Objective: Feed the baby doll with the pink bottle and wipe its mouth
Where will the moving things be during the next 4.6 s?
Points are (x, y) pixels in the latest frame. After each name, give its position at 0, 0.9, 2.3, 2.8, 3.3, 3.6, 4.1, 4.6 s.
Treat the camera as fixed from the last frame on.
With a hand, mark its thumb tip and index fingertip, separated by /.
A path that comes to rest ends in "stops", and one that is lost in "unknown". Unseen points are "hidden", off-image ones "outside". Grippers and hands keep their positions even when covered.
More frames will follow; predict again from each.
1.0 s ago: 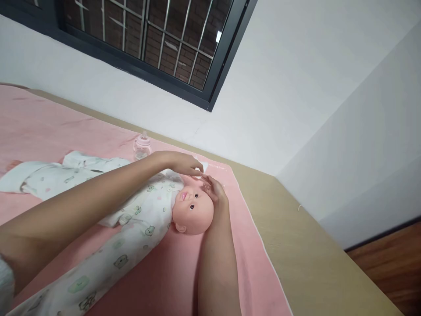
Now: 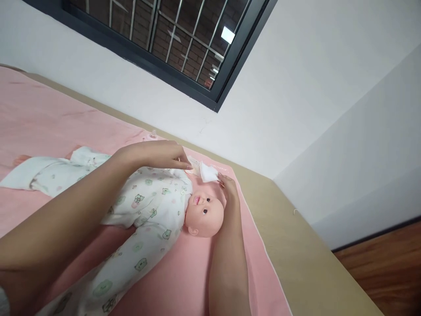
white tissue: (208, 173) (200, 170) (189, 209) (185, 205) (191, 197) (194, 194) (193, 196) (196, 198)
left hand: (191, 167)/(186, 168) (198, 170)/(196, 162) (194, 202)/(178, 201) (188, 195)/(178, 196) (191, 188)/(183, 193) (194, 186)/(187, 191) (194, 191)/(192, 195) (194, 191)/(192, 198)
right hand: (218, 172)/(218, 177) (211, 162)/(207, 154) (208, 179)/(208, 174) stops

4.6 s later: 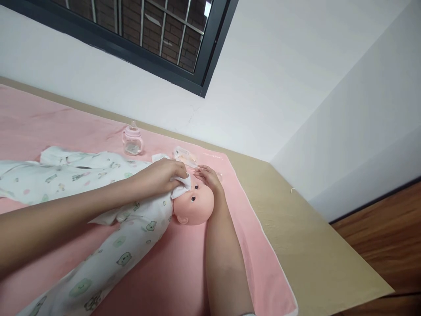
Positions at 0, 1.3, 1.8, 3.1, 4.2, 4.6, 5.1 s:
white tissue: (182, 185) (176, 188) (177, 183) (181, 185) (179, 157) (207, 162) (196, 145)
left hand: (179, 179)/(178, 186) (170, 185)/(165, 188) (172, 177)/(168, 180) (177, 177)/(176, 183) (167, 149)/(172, 149) (147, 125)/(153, 116) (105, 92)/(115, 91)
right hand: (199, 169)/(199, 165) (199, 169)/(199, 166) (199, 169)/(199, 166) (199, 169)/(199, 165) (185, 154)/(189, 153) (215, 149)/(215, 141) (203, 140)/(202, 136)

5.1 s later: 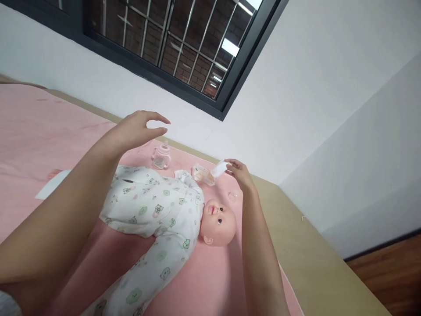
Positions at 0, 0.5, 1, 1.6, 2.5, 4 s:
white tissue: (220, 169) (205, 171) (213, 160) (206, 175) stops
left hand: (167, 128)/(169, 124) (175, 136)/(177, 131) (179, 139)/(180, 135) (181, 142)/(180, 139) (163, 150)/(164, 148) (180, 164)/(167, 150)
right hand: (226, 165)/(225, 161) (213, 172)/(213, 167) (213, 169)/(217, 157) (214, 179)/(212, 173) (225, 182)/(223, 188) (230, 201)/(238, 191)

